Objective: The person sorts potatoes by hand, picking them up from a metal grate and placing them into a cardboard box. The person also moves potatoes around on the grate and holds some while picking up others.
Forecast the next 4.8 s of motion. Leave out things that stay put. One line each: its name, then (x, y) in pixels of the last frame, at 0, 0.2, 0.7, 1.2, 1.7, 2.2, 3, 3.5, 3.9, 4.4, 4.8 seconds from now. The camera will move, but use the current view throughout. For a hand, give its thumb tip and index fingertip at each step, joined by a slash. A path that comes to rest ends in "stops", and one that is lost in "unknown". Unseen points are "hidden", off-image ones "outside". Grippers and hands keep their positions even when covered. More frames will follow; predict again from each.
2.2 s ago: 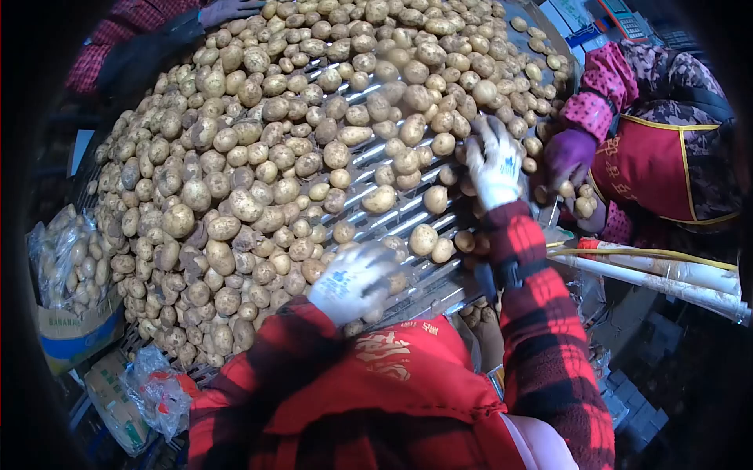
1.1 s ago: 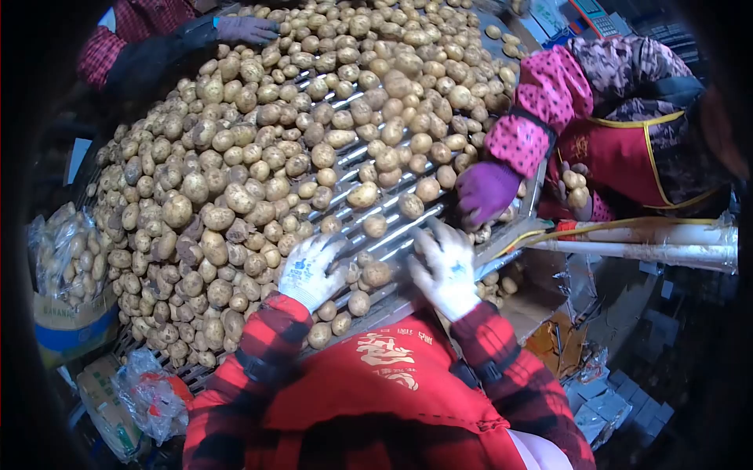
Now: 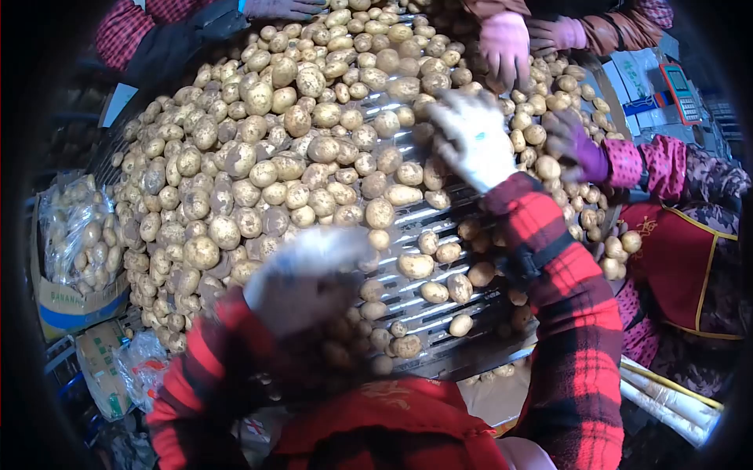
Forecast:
oval yellow potato: hidden hidden hidden hidden hidden hidden hidden hidden (429, 217) (529, 344) (483, 402)
left hand: (354, 283)/(365, 255) (307, 125)/(307, 86) (348, 140)/(353, 105) (409, 284)/(421, 244) (391, 353)/(406, 326) (372, 340)/(384, 316) (344, 285)/(367, 274) (354, 288)/(372, 271) (349, 285)/(370, 271) (348, 287)/(372, 271) (353, 294)/(375, 270)
right hand: (441, 136)/(432, 103) (374, 96)/(372, 65) (355, 121)/(360, 93) (433, 268)/(434, 240) (445, 307)/(455, 285) (384, 153)/(378, 123) (384, 191)/(387, 165) (475, 234)/(488, 206) (441, 229)/(440, 195) (551, 337)/(542, 309) (502, 403)/(497, 379)

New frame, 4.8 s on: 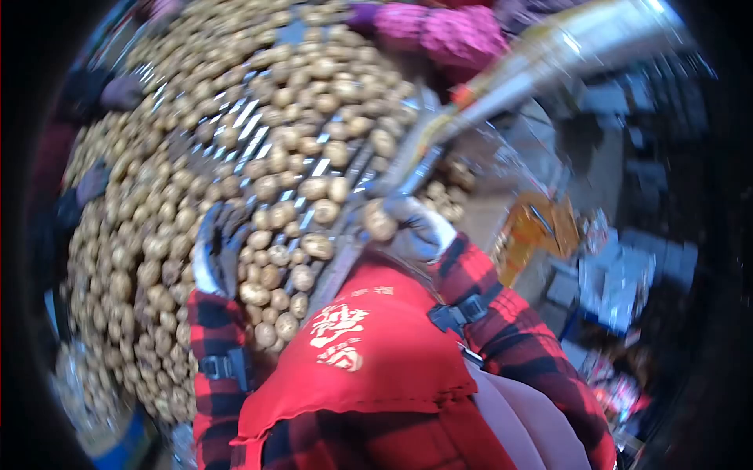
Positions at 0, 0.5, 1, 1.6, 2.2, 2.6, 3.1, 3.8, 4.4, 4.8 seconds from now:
left hand: (209, 225)/(222, 202) (235, 227)/(240, 211) (284, 289)/(284, 267) (246, 284)/(238, 262) (244, 284)/(237, 261) (246, 281)/(239, 258) (253, 282)/(244, 257) (204, 236)/(220, 218) (201, 217)/(211, 203) (185, 218)/(206, 200)
right hand: (396, 205)/(370, 190) (533, 236)/(544, 230) (289, 174)/(266, 161) (232, 171)/(210, 167) (216, 90)/(212, 93) (158, 145)/(136, 140) (158, 159)/(149, 156) (170, 145)/(172, 144) (169, 136)/(171, 134) (174, 133)/(172, 129)

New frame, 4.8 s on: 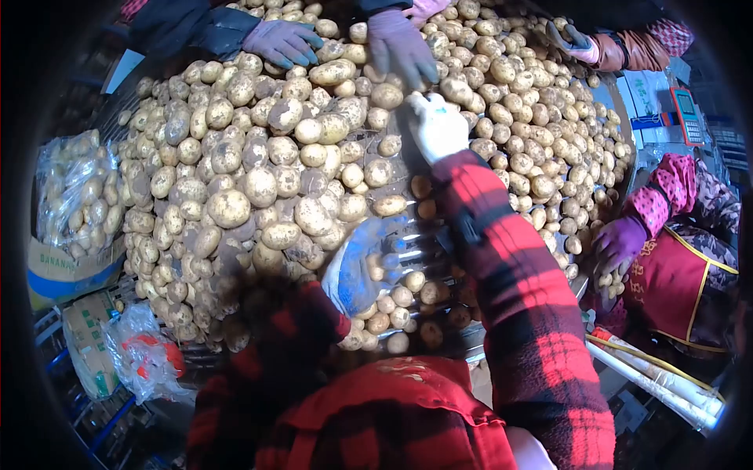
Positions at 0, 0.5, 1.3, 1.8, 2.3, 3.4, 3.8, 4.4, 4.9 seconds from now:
handful of small potatoes: (376, 270) (386, 263) (381, 287) (360, 314) (346, 329) (359, 328) (369, 332) (337, 334) (346, 338)
left hand: (368, 223)/(396, 223) (391, 241)/(408, 243) (375, 271)/(399, 244) (360, 295)/(382, 282) (348, 311)/(377, 316) (342, 291)/(385, 301) (349, 311)/(390, 305) (362, 345)/(359, 334) (369, 347)/(368, 343)
right hand: (413, 112)/(413, 105) (434, 112)/(432, 92) (421, 246)/(412, 216) (392, 290)/(374, 274) (369, 186)/(356, 173) (416, 367)/(393, 343) (428, 271)/(422, 243) (524, 138)/(520, 108) (486, 269)/(481, 248)

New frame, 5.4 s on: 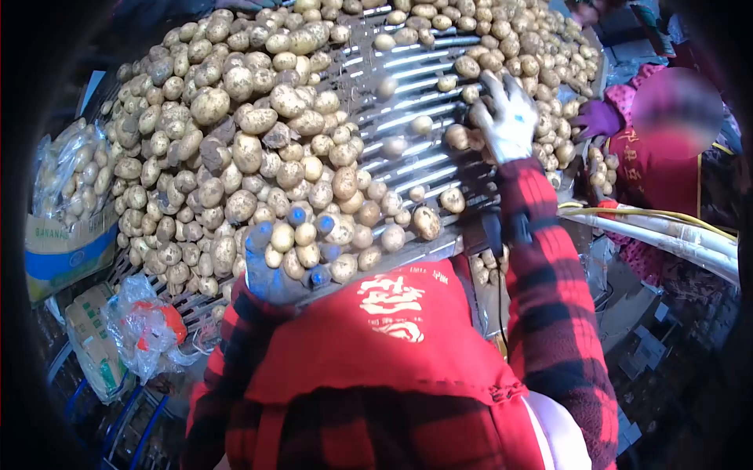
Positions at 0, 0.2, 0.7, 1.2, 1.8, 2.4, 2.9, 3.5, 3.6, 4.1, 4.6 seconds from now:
handful of small potatoes: (294, 246) (291, 244) (305, 261) (296, 271) (366, 284) (480, 231) (540, 256) hidden hidden hidden hidden
small round potato: (452, 200) (452, 200) (452, 200) (478, 210) (532, 267) hidden hidden hidden hidden hidden hidden
left hand: (259, 222)/(294, 212) (265, 219)/(295, 208) (281, 231)/(316, 219) (271, 245)/(302, 235) (350, 256)/(387, 254) (484, 214)/(492, 196) (520, 251)/(547, 219) (454, 261)/(480, 236) (455, 261)/(480, 235) (456, 260)/(482, 238) (455, 265)/(473, 237)
right hand: (476, 104)/(482, 84) (422, 194)/(431, 185) (395, 229)/(398, 223) (483, 241)/(478, 209) (550, 290)/(552, 271) (533, 248)/(525, 224) (559, 253)/(556, 243) (581, 210)/(590, 218) (568, 204)/(582, 207) (531, 131)/(530, 113) (529, 109)/(532, 102)

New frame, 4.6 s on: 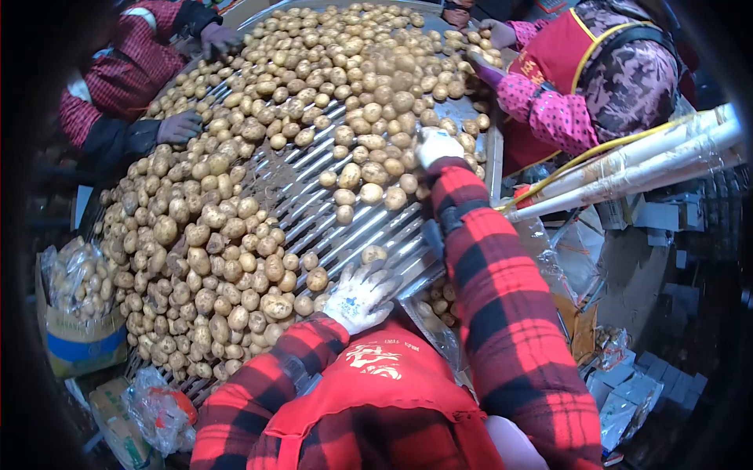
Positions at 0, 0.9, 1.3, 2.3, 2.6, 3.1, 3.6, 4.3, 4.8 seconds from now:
large blemished potato: (374, 255) (338, 240) (330, 261) (351, 283) (357, 299) (490, 287) hidden hidden hidden
left hand: (386, 311)/(395, 281) (309, 256)/(336, 253) (285, 252)/(293, 242) (292, 282)/(308, 279) (338, 322)/(337, 301) (304, 287)/(306, 273) (175, 253)/(163, 237) (162, 249)/(140, 240) (261, 234)/(235, 200)
right hand: (415, 142)/(421, 133) (319, 299)/(329, 233) (291, 322)/(297, 256) (327, 352)/(323, 287) (350, 325)/(326, 309) (475, 300)/(489, 282) (334, 223)/(313, 202) (231, 156)/(219, 144) (251, 204)/(229, 194)

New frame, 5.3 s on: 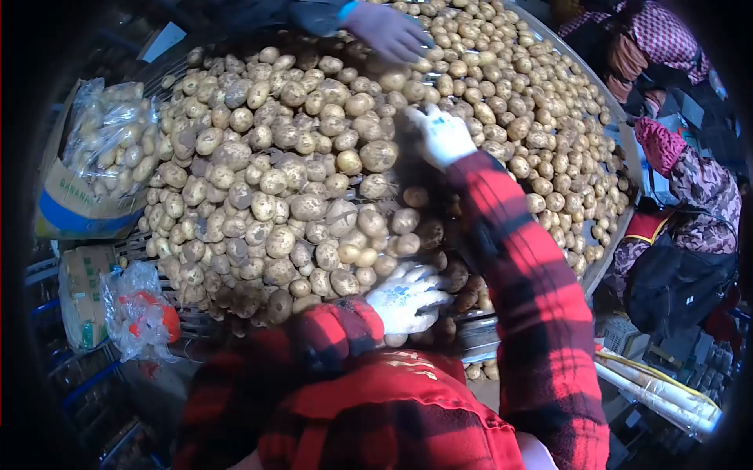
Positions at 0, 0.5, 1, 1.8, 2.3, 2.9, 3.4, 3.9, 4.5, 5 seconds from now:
large yellow potato: hidden (489, 204) (452, 325) (502, 447) hidden hidden hidden hidden hidden hidden
oblong pale potato: hidden hidden (423, 255) (515, 438) hidden hidden hidden hidden hidden hidden
oblong tan potato: hidden hidden hidden hidden hidden hidden (470, 318) (494, 302) hidden hidden
left hand: (432, 316)/(449, 299) (380, 184)/(378, 155) (439, 226)/(445, 215) (408, 352)/(428, 345) (346, 338)/(360, 320) (337, 327)/(353, 307) (357, 326)/(372, 313) (350, 331)/(363, 317) (361, 315)/(377, 299) (360, 313)/(377, 299)
right hand: (421, 139)/(408, 111) (520, 187)/(498, 175) (468, 303)/(452, 261) (518, 450)/(518, 439) (473, 312)/(480, 293) (444, 288)/(448, 274) (515, 369)/(531, 355) (493, 302)/(502, 279) (471, 231)/(481, 209) (434, 191)/(437, 167)

